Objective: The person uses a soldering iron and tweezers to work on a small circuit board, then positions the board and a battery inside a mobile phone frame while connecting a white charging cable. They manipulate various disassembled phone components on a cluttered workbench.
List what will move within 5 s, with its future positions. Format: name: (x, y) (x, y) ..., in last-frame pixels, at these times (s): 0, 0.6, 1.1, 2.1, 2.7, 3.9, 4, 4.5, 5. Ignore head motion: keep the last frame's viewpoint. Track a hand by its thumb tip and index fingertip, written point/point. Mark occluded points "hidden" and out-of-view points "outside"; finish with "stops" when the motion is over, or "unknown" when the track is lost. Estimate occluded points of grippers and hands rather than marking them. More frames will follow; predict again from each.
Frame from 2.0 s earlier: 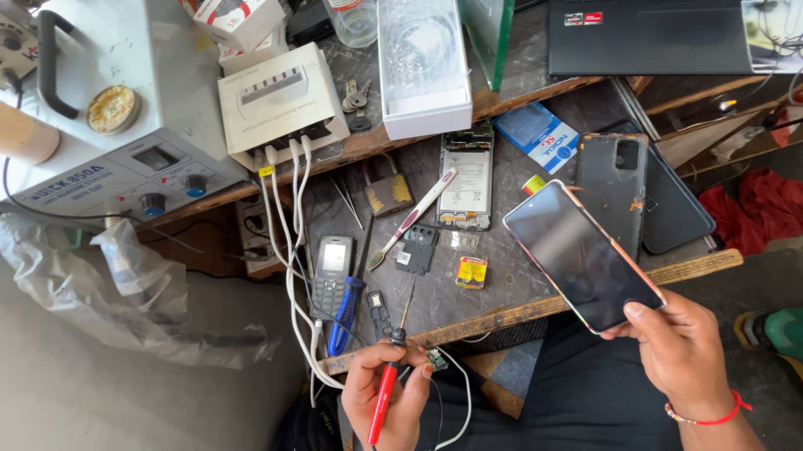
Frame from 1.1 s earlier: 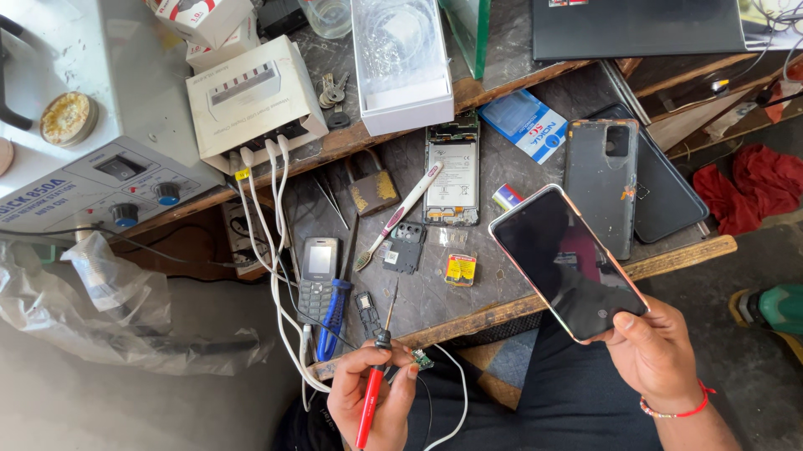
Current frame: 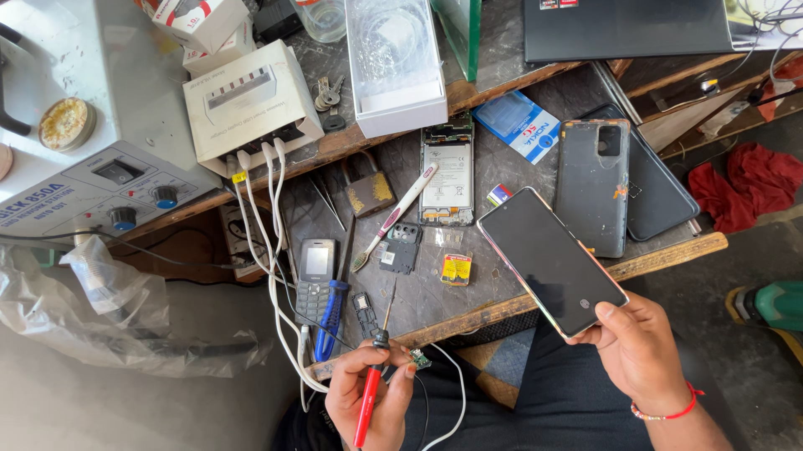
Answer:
black-screen smartphone in colorful case: (552, 263) (547, 263) (547, 263) (555, 298) (539, 218) (518, 214) stops
right hand: (606, 305)/(580, 295) (678, 293)/(653, 296) (663, 291)/(636, 288) (615, 326)/(587, 276) (576, 272)/(557, 221) (535, 314)/(546, 249) (533, 318)/(544, 250) (545, 319)/(569, 276) (456, 364)/(457, 340)

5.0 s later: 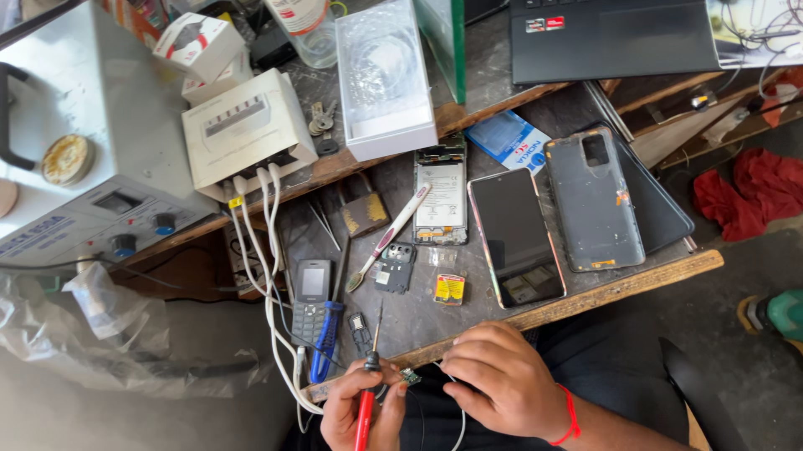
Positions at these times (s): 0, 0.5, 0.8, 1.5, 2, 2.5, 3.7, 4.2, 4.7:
red-handled soldering iron: (368, 393) (381, 384) (391, 370) (383, 380) (343, 395) outside outside outside hidden
small green circuit board: (409, 376) (419, 367) (429, 356) (437, 362) (451, 332) (432, 368) (416, 339) stops
left hand: (404, 383)/(376, 375) (410, 376)/(385, 368) (423, 363)/(396, 358) (430, 368)/(406, 361) (389, 379)/(374, 370) (155, 414)/(121, 424) outside (104, 200)/(20, 153) outside
right hand: (446, 388)/(447, 364) (455, 392)/(454, 367) (456, 388)/(456, 365) (440, 377)/(436, 343) (461, 349)/(447, 326) (435, 380)/(418, 359) (429, 350)/(415, 330) (432, 353)/(418, 332) (435, 401)/(410, 376)

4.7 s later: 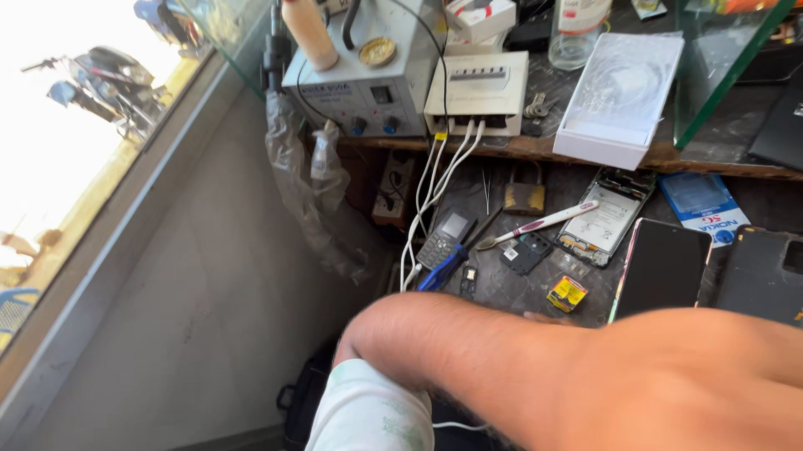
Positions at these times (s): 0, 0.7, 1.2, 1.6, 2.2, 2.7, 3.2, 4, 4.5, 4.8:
small green circuit board: (532, 318) (536, 313) (534, 315) (599, 310) (637, 304) (639, 304) (635, 306) (581, 301) (562, 282) (571, 290)
opened phone frame with white battery: (606, 217) (606, 217) (606, 217) (606, 217) (632, 202) (633, 202) (607, 214) (583, 278) (575, 273) (605, 277)
white and maroon toothbrush: (540, 224) (540, 224) (540, 224) (540, 224) (530, 238) (583, 181) (530, 255) (551, 224) stops
left hand: outside outside outside (562, 293)/(562, 278) (634, 249)/(599, 218) (611, 240)/(604, 166) (604, 208)/(587, 184) (556, 285)/(560, 257) (569, 289)/(566, 258) (560, 297)/(559, 283)
right hand: (518, 367)/(510, 335) (535, 328)/(538, 305) (537, 325)/(536, 308) (602, 319)/(612, 306) (638, 317)/(645, 305) (637, 316)/(644, 295) (638, 315)/(635, 302) (587, 308)/(581, 297) (570, 298)/(572, 280) (599, 297)/(606, 263)

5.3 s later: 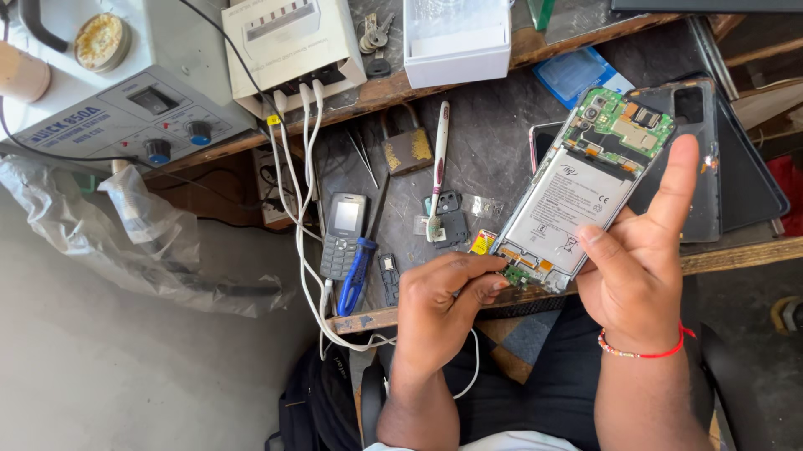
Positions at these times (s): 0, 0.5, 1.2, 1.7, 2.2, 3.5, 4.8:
small green circuit board: (516, 274) (527, 285) (547, 280) (544, 285) (526, 286) (515, 283) (510, 353)
opened phone frame with white battery: (582, 192) (590, 190) (603, 191) (603, 191) (605, 194) (627, 253) (521, 373)
left hand: (500, 278)/(502, 263) (507, 283)/(511, 270) (531, 279)/(526, 257) (533, 278)/(527, 263) (509, 283)/(504, 270) (519, 299)/(495, 226) (499, 368)/(497, 333)
right hand: (586, 230)/(681, 143) (592, 231)/(687, 149) (593, 241)/(711, 159) (587, 240)/(725, 169) (586, 245)/(733, 177) (678, 319)/outside (533, 377)/(536, 345)

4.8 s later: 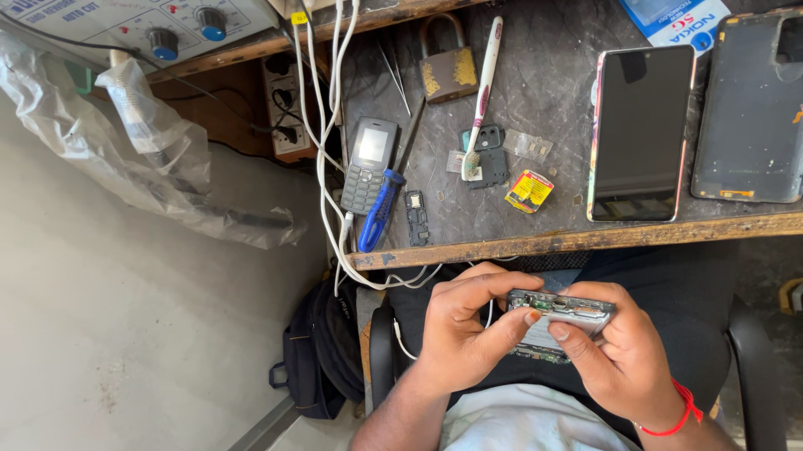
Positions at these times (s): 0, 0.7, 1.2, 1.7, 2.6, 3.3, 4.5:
small green circuit board: (540, 303) (545, 299) (551, 298) (551, 297) (549, 307) (531, 284) (566, 294)
opened phone frame with white battery: (558, 323) (564, 316) (567, 315) (565, 315) (567, 319) (557, 321) (593, 328)
white charging cable: (404, 347) (404, 347) (404, 347) (404, 347) (404, 347) (404, 347) (449, 343)
left hand: (532, 317)/(534, 281) (537, 310)/(540, 275) (542, 307)/(543, 282) (539, 303)/(537, 281) (543, 317)/(535, 294) (518, 287)/(517, 274) (405, 364)/(386, 339)
right hand: (557, 330)/(564, 298) (570, 306)/(566, 287) (567, 309)/(567, 293) (559, 309)/(567, 298) (574, 305)/(569, 299) (568, 309)/(554, 275) (595, 321)/(598, 309)

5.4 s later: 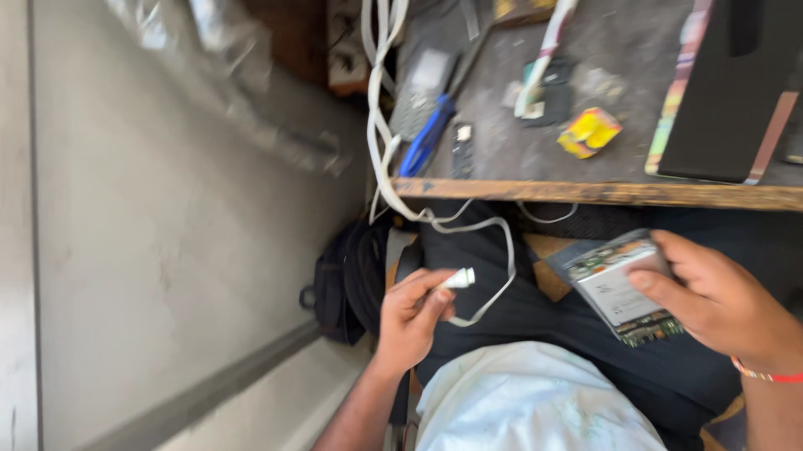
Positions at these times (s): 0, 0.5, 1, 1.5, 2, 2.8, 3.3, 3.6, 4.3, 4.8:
small green circuit board: (590, 263) (598, 295) (592, 300) (588, 298) (588, 287) (584, 293) (580, 294) (580, 293) (581, 294) hidden
opened phone frame with white battery: (626, 289) (657, 303) (650, 298) (645, 297) (650, 289) (644, 297) (638, 295) (638, 295) (641, 297) (689, 301)
white charging cable: (499, 293) (533, 212) (534, 209) (532, 210) (500, 208) (486, 208) (477, 206) (478, 205) (483, 207) (593, 229)
left hand: (449, 289)/(454, 272) (568, 274)/(576, 258) (571, 279)/(577, 265) (573, 281)/(581, 265) (564, 274)/(574, 257) (563, 286)/(569, 265) (557, 291)/(566, 269) (558, 291)/(567, 270) (562, 291)/(568, 269) (578, 296)/(572, 205)
right hand: (633, 276)/(620, 263) (624, 288)/(639, 273) (608, 293)/(645, 279) (603, 289)/(641, 278) (604, 275)/(641, 275) (602, 282)/(647, 285) (596, 284)/(634, 288) (597, 283)/(640, 286) (601, 292)/(631, 287) (703, 269)/(668, 289)

